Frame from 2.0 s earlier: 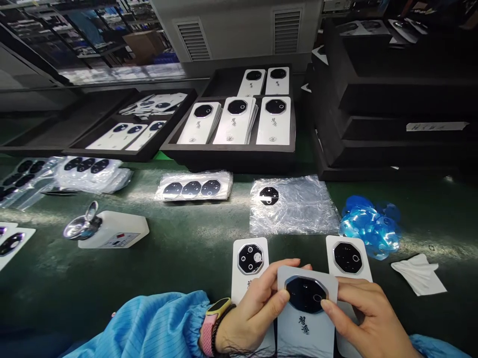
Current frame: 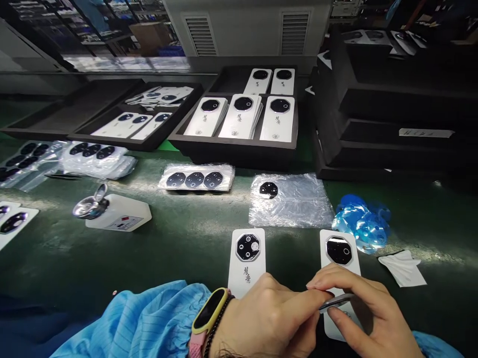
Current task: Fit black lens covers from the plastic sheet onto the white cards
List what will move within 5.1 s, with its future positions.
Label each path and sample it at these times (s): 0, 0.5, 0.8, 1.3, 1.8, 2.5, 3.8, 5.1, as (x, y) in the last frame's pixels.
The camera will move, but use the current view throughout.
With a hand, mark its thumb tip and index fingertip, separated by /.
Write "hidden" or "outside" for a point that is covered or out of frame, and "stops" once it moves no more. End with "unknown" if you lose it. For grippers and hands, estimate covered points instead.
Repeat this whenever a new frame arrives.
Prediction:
white card with black calligraphy: (333, 304) (328, 312) (331, 312) (331, 316) (308, 302) (302, 305) (300, 304) (299, 294)
black octagonal lens cover: (336, 302) (336, 305) (339, 306) (339, 306) (323, 267) (320, 272) (319, 273) (349, 280)
left hand: (307, 309)/(326, 317) (314, 304)/(331, 313) (318, 303)/(335, 310) (322, 304)/(337, 316) (317, 282)/(323, 234) (306, 289)/(322, 237) (304, 283)/(318, 235) (307, 270)/(318, 231)
right hand: (324, 303)/(313, 293) (327, 296)/(310, 285) (327, 303)/(311, 281) (333, 293)/(315, 274) (332, 260)/(317, 259) (329, 259)/(317, 263) (328, 264)/(319, 270) (351, 257)/(347, 272)

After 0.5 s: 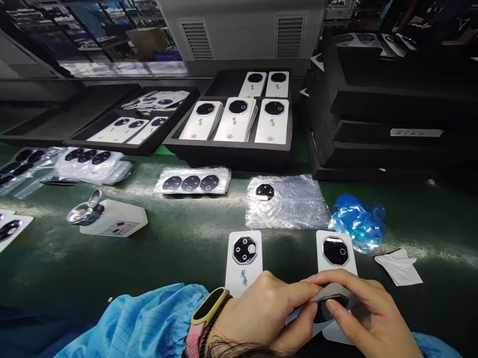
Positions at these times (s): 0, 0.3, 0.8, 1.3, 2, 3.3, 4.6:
white card with black calligraphy: (323, 313) (325, 314) (326, 317) (304, 304) (298, 307) (296, 307) (294, 296)
black octagonal lens cover: (330, 306) (333, 307) (333, 307) (318, 268) (315, 274) (315, 274) (343, 281)
left hand: (308, 306)/(326, 314) (312, 305)/(330, 312) (316, 305)/(331, 317) (313, 284)/(318, 235) (302, 291)/(317, 238) (300, 285)/(314, 236) (302, 271)/(312, 232)
right hand: (321, 298)/(305, 287) (321, 305)/(306, 283) (326, 294)/(310, 275) (327, 261)/(312, 260) (324, 260)/(312, 265) (323, 265)/(315, 271) (345, 257)/(341, 273)

